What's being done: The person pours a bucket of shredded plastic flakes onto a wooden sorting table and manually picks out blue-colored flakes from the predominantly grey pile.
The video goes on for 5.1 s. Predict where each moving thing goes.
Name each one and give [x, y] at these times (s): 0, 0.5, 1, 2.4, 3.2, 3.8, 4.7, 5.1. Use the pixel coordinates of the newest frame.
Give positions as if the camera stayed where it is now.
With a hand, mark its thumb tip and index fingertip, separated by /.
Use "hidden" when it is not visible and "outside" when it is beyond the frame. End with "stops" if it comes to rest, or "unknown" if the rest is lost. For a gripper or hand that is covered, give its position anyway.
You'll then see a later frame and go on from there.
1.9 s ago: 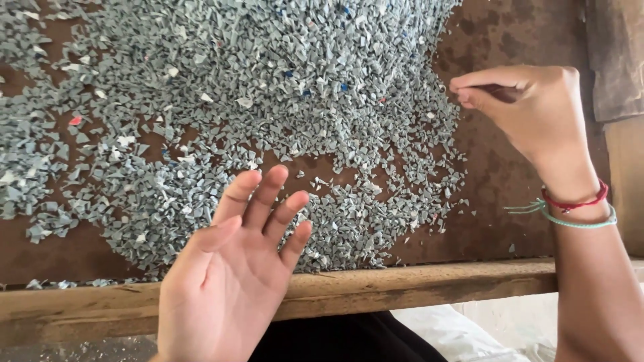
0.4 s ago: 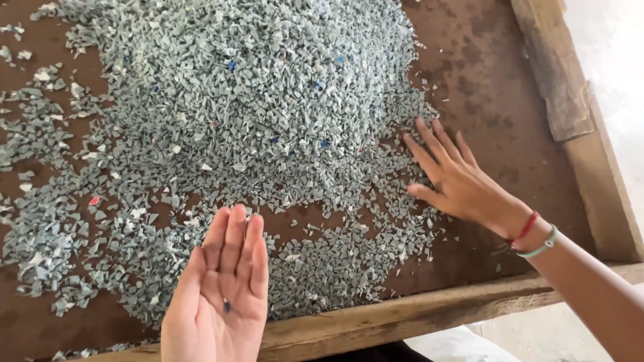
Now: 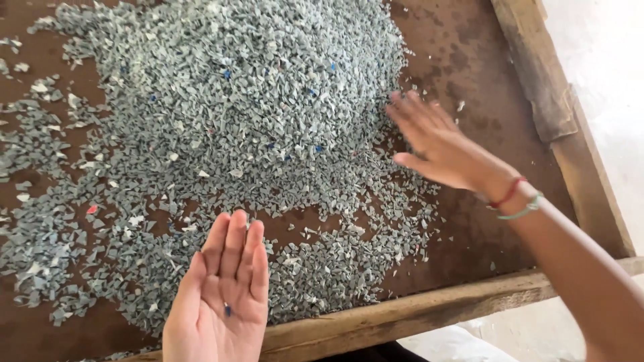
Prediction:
small dark blue flake: [227, 310] [225, 311] [218, 312] [250, 314] [242, 306] [241, 309] [300, 313] [280, 308]
round blue flake: hidden [434, 71] [434, 71] hidden [255, 274] [255, 282] [307, 279] [285, 281]
pinch of grey and white flakes: hidden hidden hidden hidden hidden hidden [316, 281] [294, 275]
left hand: [196, 256]/[225, 217] [189, 257]/[217, 219] [184, 260]/[209, 221] [230, 250]/[255, 218] [213, 251]/[250, 214] [207, 256]/[247, 223] [288, 249]/[325, 222] [262, 249]/[301, 222]
right hand: [396, 154]/[391, 103] [408, 154]/[403, 107] [455, 74]/[450, 72] [447, 65]/[446, 75] [397, 126]/[396, 116] [397, 122]/[396, 122] [390, 146]/[379, 146] [389, 125]/[387, 123]

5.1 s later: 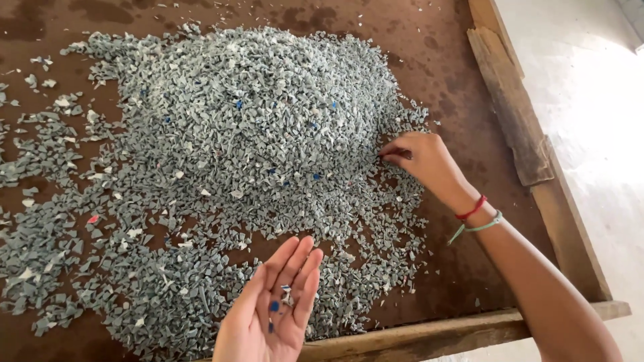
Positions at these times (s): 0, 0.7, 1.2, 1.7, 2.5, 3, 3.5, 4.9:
pile of grey plastic flakes: [257, 139] [257, 139] [257, 139] [257, 139] [257, 139] [257, 139] [257, 139] [245, 124]
round blue flake: [274, 306] [275, 308] [272, 305] [276, 301] [45, 315] outside hidden hidden
left hand: [258, 266]/[297, 243] [258, 268]/[297, 245] [255, 267]/[296, 242] [260, 262]/[299, 237] [259, 275]/[270, 257] outside outside [423, 147]/[401, 117]
right hand: [383, 159]/[381, 157] [384, 159]/[383, 155] [383, 158]/[384, 155] [385, 159]/[389, 155] [336, 344]/[315, 334] [350, 226]/[303, 255] [389, 182]/[366, 189] [530, 166]/[498, 171]

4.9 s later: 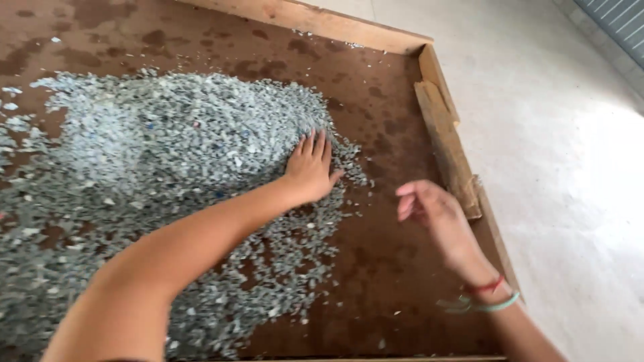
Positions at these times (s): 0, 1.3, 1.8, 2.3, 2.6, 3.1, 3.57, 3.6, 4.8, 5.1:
oblong blue flake: hidden hidden hidden hidden hidden [317, 193] [305, 317] [305, 317] [222, 308] [220, 308]
left hand: [344, 174]/[329, 148] [380, 189]/[379, 164] [221, 209]/[255, 156] [206, 271]/[213, 251] [200, 277]/[205, 264] [223, 274]/[230, 257] [293, 276]/[320, 249] [291, 275]/[318, 247] [201, 266]/[230, 232] [197, 266]/[227, 231]
right hand: [420, 186]/[396, 193] [496, 195]/[462, 218] [431, 202]/[426, 221] [295, 193]/[293, 178] [292, 184]/[294, 180] [319, 191]/[314, 190] [309, 318]/[300, 311] [310, 317]/[300, 311] [303, 167]/[304, 160] [309, 161]/[315, 161]

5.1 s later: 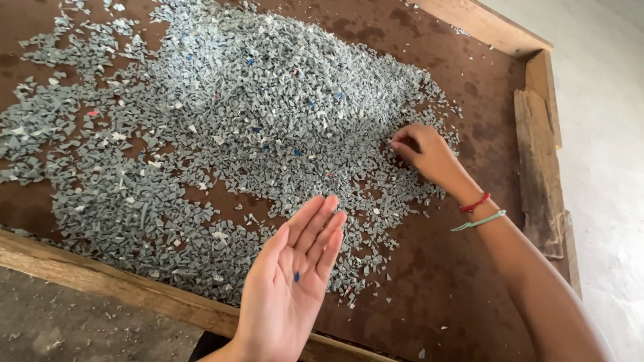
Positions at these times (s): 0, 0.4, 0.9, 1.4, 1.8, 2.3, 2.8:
oblong blue flake: [297, 277] [300, 279] [336, 298] [308, 288] [311, 283] [315, 286] [347, 304]
tiny blue flake: hidden hidden hidden [318, 284] [321, 279] [324, 282] [358, 307]
left hand: [283, 225]/[320, 198] [290, 228]/[322, 201] [337, 245]/[371, 230] [299, 234]/[336, 215] [301, 227]/[341, 215] [310, 234]/[346, 216] [355, 256]/[391, 242]
right hand: [391, 145]/[394, 146] [397, 157]/[396, 168] [356, 298]/[342, 290] [400, 118]/[399, 116] [394, 122]/[393, 115] [415, 143]/[417, 151] [422, 267]/[400, 253]

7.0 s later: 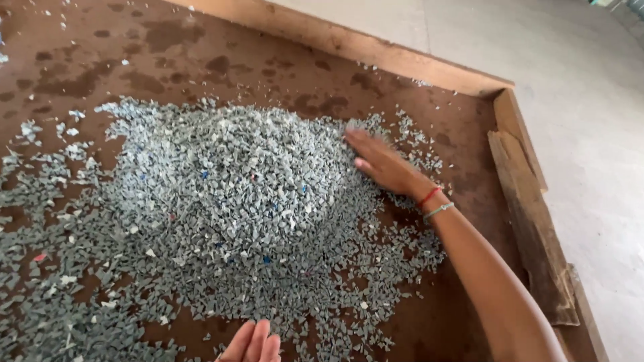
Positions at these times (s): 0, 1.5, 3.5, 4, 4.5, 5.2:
pile of grey plastic flakes: [236, 206] [233, 204] [219, 194] stops
right hand: [353, 162]/[344, 134] [416, 194]/[413, 156] unknown

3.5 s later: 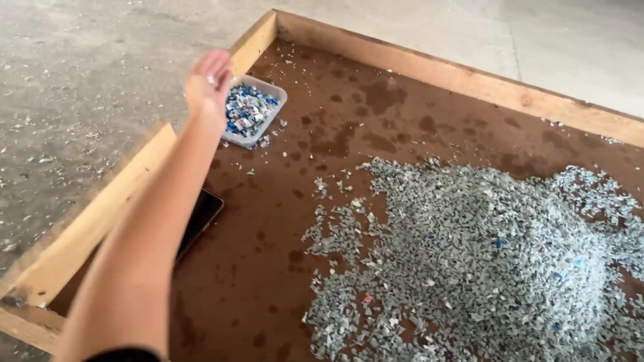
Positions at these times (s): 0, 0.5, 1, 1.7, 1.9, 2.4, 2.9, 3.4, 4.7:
bright blue flake: [555, 326] [555, 326] [555, 326] hidden hidden hidden outside outside outside
dark blue flake: [513, 308] [513, 308] [513, 308] [513, 308] [513, 308] [513, 308] [513, 308] [513, 308] outside
left hand: [208, 62]/[216, 53] [232, 85]/[245, 67] [396, 229]/[410, 238] [538, 316]/[542, 332] [554, 331]/[555, 339] outside outside outside outside

